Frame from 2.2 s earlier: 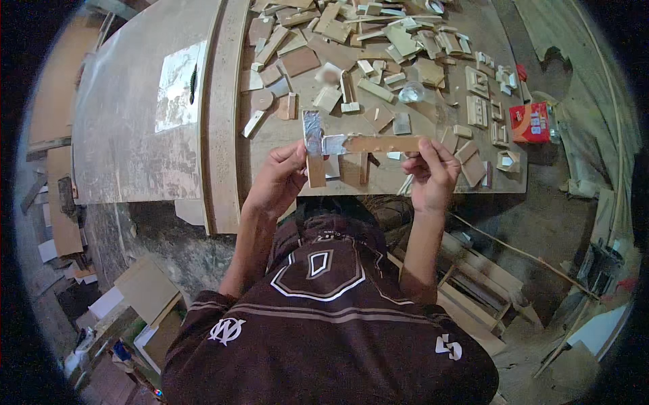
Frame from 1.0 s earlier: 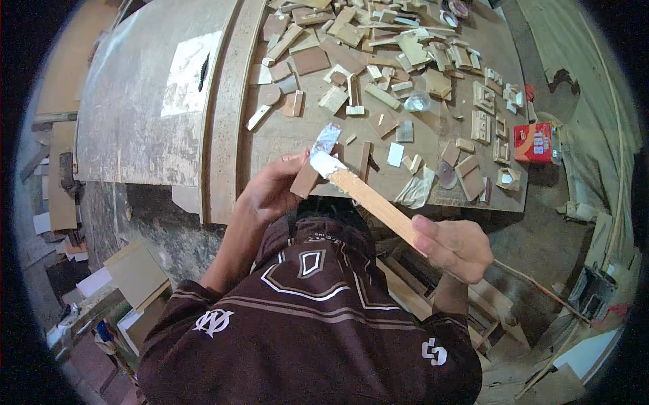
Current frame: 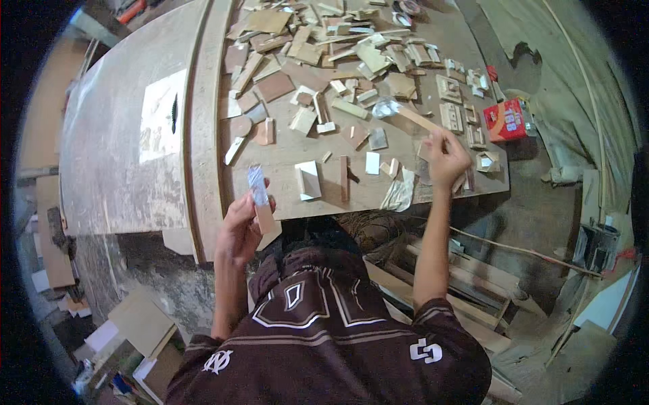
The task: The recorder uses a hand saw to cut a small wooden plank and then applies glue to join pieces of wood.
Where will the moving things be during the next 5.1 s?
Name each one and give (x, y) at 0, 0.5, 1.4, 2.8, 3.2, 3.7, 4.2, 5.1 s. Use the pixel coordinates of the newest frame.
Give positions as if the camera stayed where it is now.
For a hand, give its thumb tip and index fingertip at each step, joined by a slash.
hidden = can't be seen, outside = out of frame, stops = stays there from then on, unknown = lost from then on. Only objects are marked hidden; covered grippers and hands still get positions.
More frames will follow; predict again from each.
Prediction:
short flat wooden strip: (261, 199) (263, 193) (271, 181) (278, 185) (280, 185) (288, 164) (305, 153) (288, 181)
long wooden glue spreader stick: (414, 117) (395, 108) (397, 104) (396, 109) (399, 110) (416, 116) (402, 185) (399, 183)
left hand: (246, 201)/(266, 183) (253, 188)/(262, 178) (263, 174)/(270, 168) (268, 180)/(275, 173) (271, 184)/(281, 173) (280, 167)/(284, 153) (297, 165)/(296, 139) (295, 195)/(277, 170)
right hand: (437, 133)/(435, 130) (403, 110)/(403, 109) (404, 102)/(404, 103) (409, 106)/(408, 110) (414, 108)/(412, 110) (456, 128)/(449, 128) (460, 237)/(464, 228) (454, 239)/(449, 223)

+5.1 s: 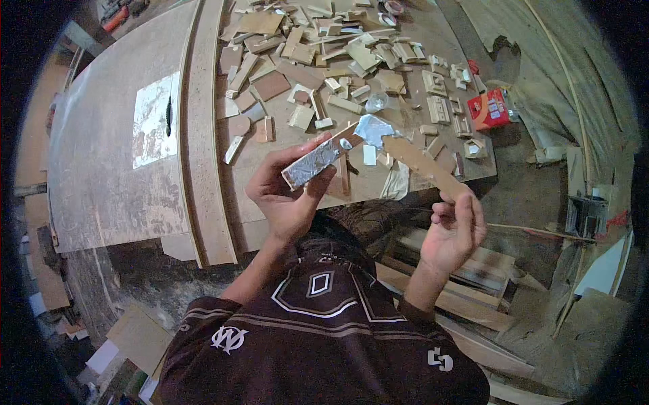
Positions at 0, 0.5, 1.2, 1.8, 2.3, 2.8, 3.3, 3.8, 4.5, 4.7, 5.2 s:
short flat wooden strip: (322, 156) (319, 160) (305, 159) (297, 163) (296, 158) (295, 162) (290, 170) (288, 161) (300, 157) (295, 155) (291, 155)
long wooden glue spreader stick: (416, 157) (387, 169) (380, 156) (385, 163) (371, 200) (373, 205) (346, 199) (349, 205) (349, 198) (354, 216) (355, 200)
left hand: (329, 169)/(311, 146) (326, 173)/(302, 156) (314, 171)/(289, 154) (305, 171)/(285, 150) (299, 169)/(288, 149) (297, 171)/(284, 152) (296, 177)/(283, 161) (285, 168)/(283, 150) (283, 157)/(304, 142) (280, 156)/(299, 141) (274, 158)/(292, 140)
right hand: (469, 200)/(462, 188) (438, 192)/(430, 186) (425, 184)/(419, 178) (430, 196)/(428, 187) (409, 244)/(408, 241) (417, 255)/(417, 246) (394, 239)/(389, 234) (399, 240)/(394, 230) (400, 236)/(397, 231) (399, 245)/(395, 242) (402, 236)/(399, 232)

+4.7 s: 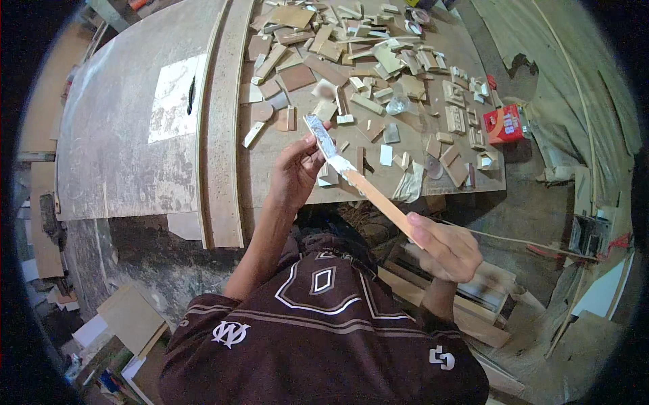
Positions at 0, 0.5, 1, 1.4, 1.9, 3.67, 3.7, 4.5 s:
short flat wooden strip: (321, 139) (317, 139) (322, 144) (321, 144) (318, 134) (303, 124) (302, 124) (304, 138)
long wooden glue spreader stick: (377, 198) (380, 184) (404, 153) (374, 158) (369, 151) (315, 172) (320, 172) (357, 153)
left hand: (307, 137)/(327, 127) (301, 138)/(319, 125) (313, 150)/(317, 127) (322, 154)/(319, 133) (323, 142)/(314, 121) (300, 138)/(286, 115) (301, 138)/(287, 115) (304, 145)/(291, 127)
right hand: (418, 232)/(416, 226) (421, 223)/(421, 217) (443, 188)/(440, 178) (420, 168)/(414, 163) (417, 198)/(420, 188) (367, 223)/(359, 217) (372, 219)/(367, 212) (399, 173)/(392, 170)

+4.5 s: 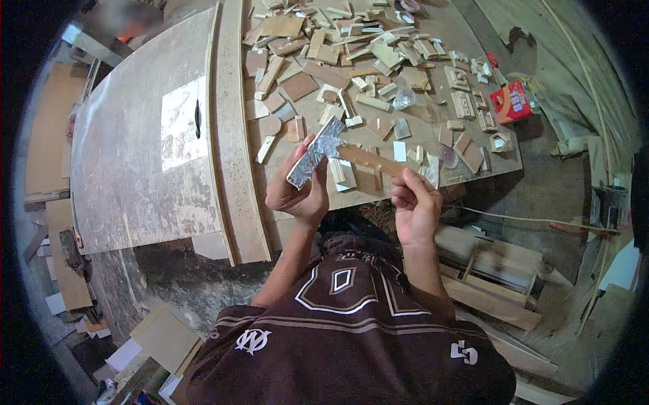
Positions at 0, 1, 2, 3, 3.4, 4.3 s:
short flat wooden strip: (315, 153) (315, 153) (300, 173) (336, 173) stops
long wooden glue spreader stick: (369, 160) (377, 140) (429, 103) (421, 99) stops
left hand: (316, 159)/(301, 143) (315, 159)/(300, 146) (300, 180)/(294, 165) (339, 173)/(331, 174) (339, 172)/(332, 172) (333, 170)/(329, 170)
right hand: (413, 173)/(407, 171) (419, 160)/(414, 159) (445, 109)/(444, 109) (355, 180)/(350, 145) (345, 194)/(337, 153) (342, 191)/(338, 150)

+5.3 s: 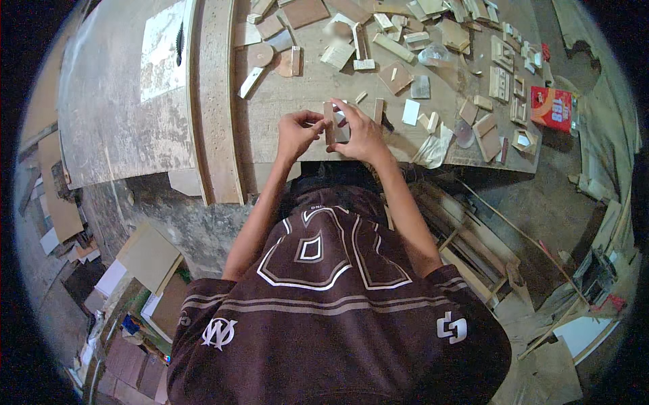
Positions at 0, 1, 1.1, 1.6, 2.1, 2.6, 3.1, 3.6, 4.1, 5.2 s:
right hand: (332, 148)/(335, 100) (333, 124)/(338, 117) (333, 122)/(337, 116) (331, 122)/(338, 116) (331, 122)/(338, 117) (333, 121)/(339, 116) (332, 122)/(339, 116) (332, 122)/(339, 115) (332, 120)/(338, 114) (332, 120)/(337, 110)

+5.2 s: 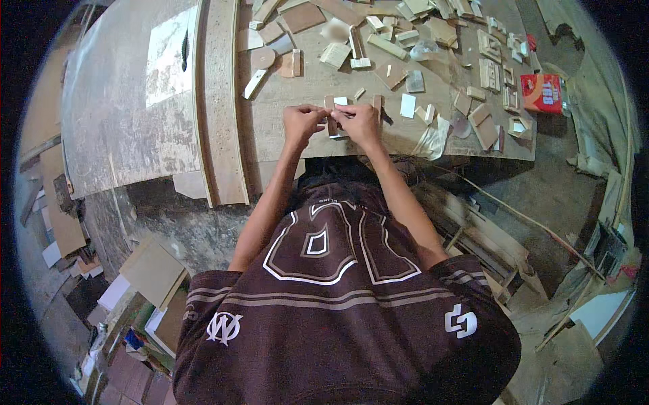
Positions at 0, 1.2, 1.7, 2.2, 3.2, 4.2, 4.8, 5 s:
short flat wooden strip: (331, 116) (326, 117) (322, 120) (321, 121) (293, 111) stops
wooden upright on a white base: (341, 116) (341, 116) (339, 116) (336, 117) (345, 110) (361, 132) (359, 135) (361, 138)
left hand: (326, 109)/(325, 113) (314, 112)/(314, 113) (324, 135)/(318, 100) (331, 134)/(328, 105) (338, 144)/(329, 100) (344, 173)/(326, 114) (328, 171)/(303, 100) (330, 174)/(311, 98)
right hand: (333, 113)/(338, 104) (347, 123)/(351, 117) (339, 135)/(350, 117) (341, 123)/(350, 117) (377, 122)/(358, 107) (389, 198)/(369, 109) (379, 206)/(365, 127) (382, 207)/(369, 133)

